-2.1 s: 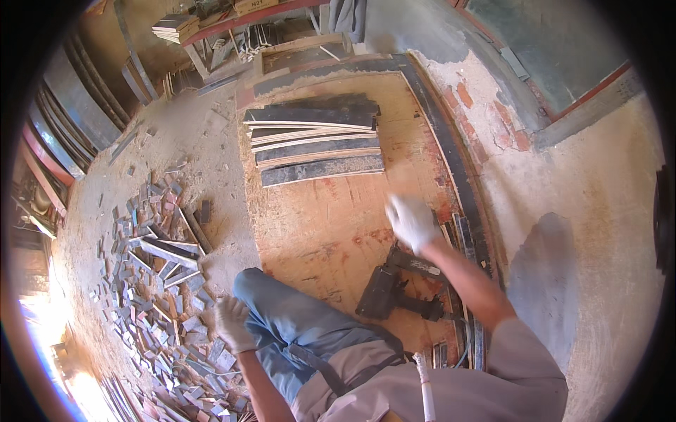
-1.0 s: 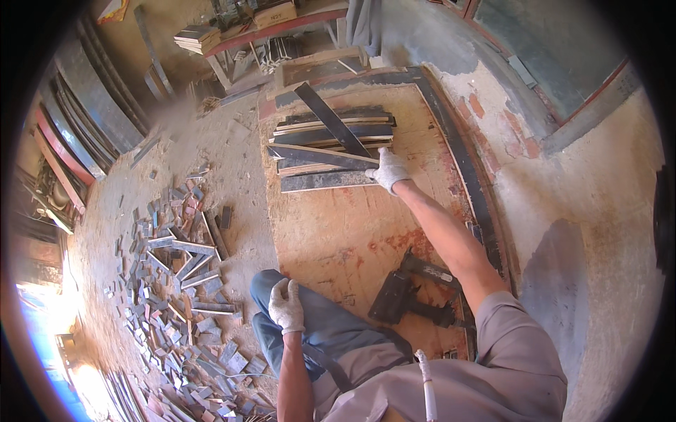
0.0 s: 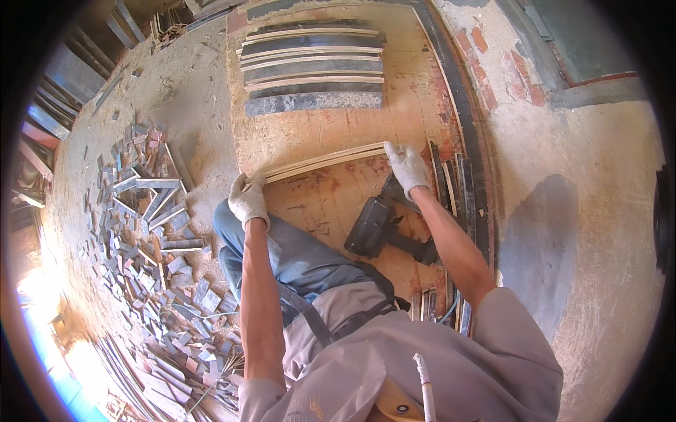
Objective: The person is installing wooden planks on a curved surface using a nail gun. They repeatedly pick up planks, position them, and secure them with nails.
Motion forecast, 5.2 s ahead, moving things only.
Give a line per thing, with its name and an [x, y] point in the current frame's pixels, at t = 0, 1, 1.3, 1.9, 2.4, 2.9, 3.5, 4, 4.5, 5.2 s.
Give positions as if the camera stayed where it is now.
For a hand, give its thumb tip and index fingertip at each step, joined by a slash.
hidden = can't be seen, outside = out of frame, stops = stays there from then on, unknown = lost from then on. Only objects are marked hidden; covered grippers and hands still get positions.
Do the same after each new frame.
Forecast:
black pneumatic nail gun: [389, 225] [389, 225] [389, 225] [389, 225] [389, 225] [389, 225] [389, 225] [389, 225] [389, 225] [428, 205]
pair of black-faced plywood strips: [323, 161] [321, 158] [322, 160] [323, 171] [328, 174] [324, 180] [325, 182] [322, 178] [330, 173] [330, 173]
left hand: [260, 177]/[244, 174] [245, 178]/[247, 177] [252, 175]/[252, 179] [265, 192]/[253, 188] [262, 193]/[253, 191] [255, 200]/[246, 196] [252, 204]/[244, 201] [259, 195]/[249, 187] [328, 166]/[322, 167] [326, 163]/[322, 166]
right hand: [386, 149]/[397, 149] [392, 141]/[390, 144] [388, 144]/[389, 138] [394, 147]/[392, 146] [395, 150]/[394, 148] [391, 161]/[392, 159] [392, 158]/[392, 158] [390, 156]/[391, 155] [391, 154]/[395, 150] [414, 227]/[419, 213]

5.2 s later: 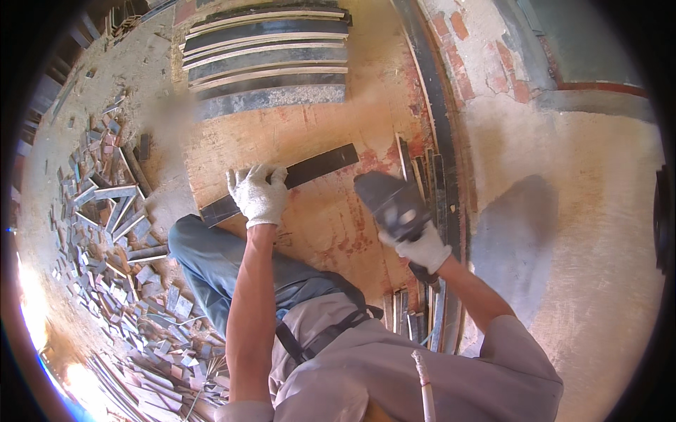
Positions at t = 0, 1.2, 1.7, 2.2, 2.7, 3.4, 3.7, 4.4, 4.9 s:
black pneumatic nail gun: [395, 213] [385, 173] [364, 174] [373, 183] [383, 212] [375, 212] [366, 214] [352, 223] [361, 229]
pair of black-faced plywood strips: [285, 179] [278, 181] [273, 183] [263, 188] [326, 182] [325, 180] [326, 180] [324, 180] [213, 180]
left hand: [280, 169]/[276, 172] [281, 169]/[276, 173] [283, 168]/[278, 172] [207, 194]/[202, 213] [269, 202]/[274, 202] [271, 200]/[276, 202] [270, 200]/[277, 202] [271, 199]/[278, 201] [171, 242]/[163, 226]
right hand: [381, 238]/[385, 220] [375, 190]/[370, 189] [355, 197]/[351, 196] [362, 202]/[354, 200] [371, 236]/[375, 244] [363, 235]/[361, 229] [356, 241]/[357, 242] [340, 251]/[344, 246] [353, 252]/[370, 217]

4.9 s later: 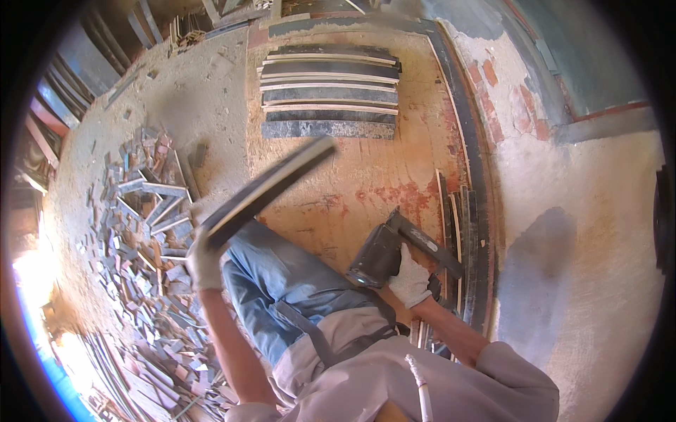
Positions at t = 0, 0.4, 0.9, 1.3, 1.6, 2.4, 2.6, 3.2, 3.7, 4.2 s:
black pneumatic nail gun: [396, 253] [382, 251] stops
pair of black-faced plywood strips: [268, 192] [232, 184] [188, 174] stops
pair of mottled gray plywood strips: [328, 126] [328, 126] [317, 134] [325, 168] [341, 195] [342, 202] [340, 204] [350, 212] [347, 213] [347, 207]
left hand: [218, 241]/[213, 225] [191, 265]/[196, 258] [229, 241]/[223, 237] [258, 203]/[238, 197] [275, 203]/[261, 198] [265, 214]/[264, 219] [264, 217]/[264, 221] [276, 224]/[272, 204] [270, 220]/[269, 208] [263, 214]/[260, 206]
right hand: [387, 274]/[405, 243] [381, 170]/[400, 145] [370, 155]/[377, 130] [384, 176]/[383, 165] [390, 190]/[401, 174] [415, 178]/[414, 173] [407, 178]/[406, 171] [426, 193]/[424, 188] [422, 195]/[420, 191] [414, 199]/[414, 192]

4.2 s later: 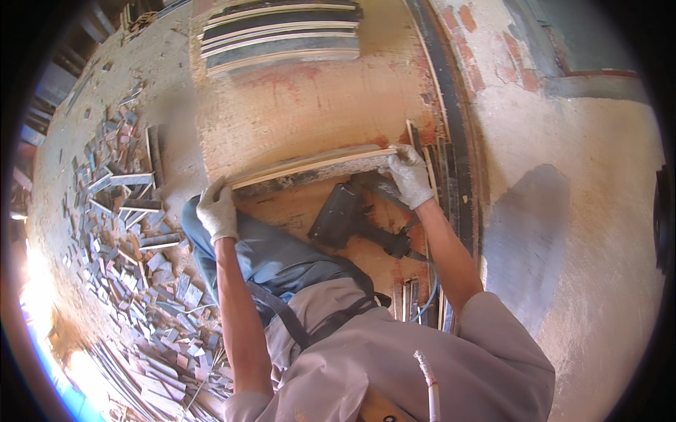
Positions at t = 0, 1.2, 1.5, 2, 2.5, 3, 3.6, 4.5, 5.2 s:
pair of mottled gray plywood strips: [312, 170] [295, 153] [295, 152] [298, 153] [296, 148] [294, 168] stops
left hand: [226, 186]/[222, 178] [224, 186]/[213, 168] [223, 181]/[213, 166] [207, 172]/[213, 168] [220, 168]/[213, 167] [226, 187]/[218, 183] [223, 193]/[216, 192] [222, 195]/[216, 195] [306, 160]/[300, 155]
right hand: [390, 155]/[390, 147] [377, 156]/[377, 137] [375, 151]/[378, 138] [376, 134]/[375, 129] [362, 128]/[360, 124] [366, 142]/[367, 139] [365, 147]/[369, 146] stops

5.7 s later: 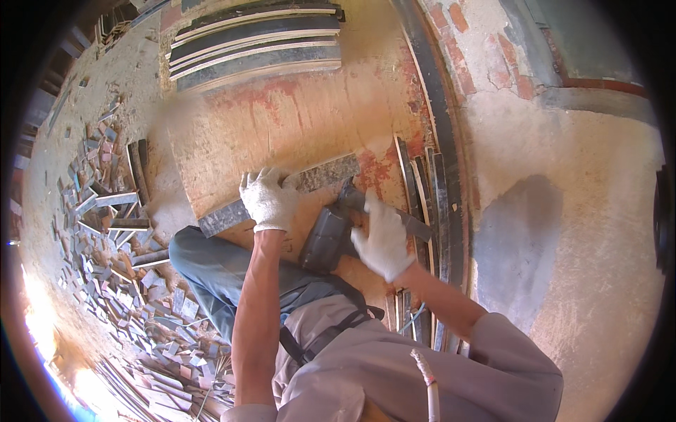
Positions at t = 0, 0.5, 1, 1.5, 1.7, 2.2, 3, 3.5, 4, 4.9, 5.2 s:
black pneumatic nail gun: [343, 233] [399, 228] [411, 183] [398, 185] [389, 188] [395, 194] [390, 215] [383, 218] [361, 228] [359, 243] [363, 220]
pair of mottled gray plywood strips: [283, 189] [285, 183] [287, 183] [282, 186] [282, 185] [282, 185] [330, 178] [332, 176] [332, 178] [318, 174] [177, 175]
left hand: [290, 176]/[284, 178] [294, 173]/[291, 174] [294, 174]/[290, 176] [294, 173]/[291, 175] [297, 173]/[293, 174] [207, 198]/[201, 216] [264, 205]/[270, 205] [267, 204]/[273, 203] [268, 204]/[276, 202] [249, 200]/[256, 200] [157, 257]/[143, 247]
right hand: [355, 231]/[375, 189] [383, 251]/[389, 232] [397, 201]/[391, 200] [389, 207]/[379, 198] [376, 207]/[372, 208] [384, 209]/[373, 201] [376, 236]/[374, 232] [371, 241]/[368, 233] [347, 252]/[347, 241] [355, 266]/[357, 233] [358, 240]/[374, 210]

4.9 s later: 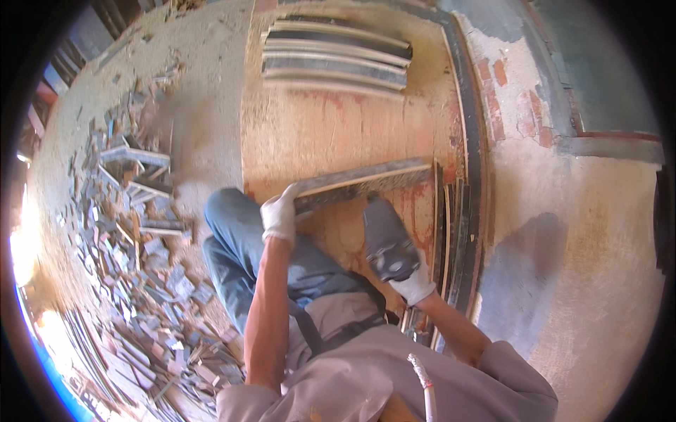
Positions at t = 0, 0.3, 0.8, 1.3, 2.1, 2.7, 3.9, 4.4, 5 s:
black pneumatic nail gun: [390, 243] [392, 228] stops
pair of mottled gray plywood strips: [357, 183] [225, 148] [184, 152] stops
pair of gray-faced plywood strips: [334, 76] [334, 76] [321, 79] [315, 81] [314, 162] [331, 168] [340, 179] stops
left hand: [296, 184]/[300, 188] [184, 213]/[173, 199] [280, 208]/[273, 202] [277, 204]/[270, 201] [267, 184]/[238, 173] [265, 171]/[249, 174] [258, 169]/[253, 169] stops
right hand: [379, 268]/[387, 236] [382, 249]/[401, 223] [363, 98]/[370, 69] [366, 86]/[362, 78] [369, 162]/[363, 154] [388, 160]/[400, 163] [406, 180]/[407, 168] stops

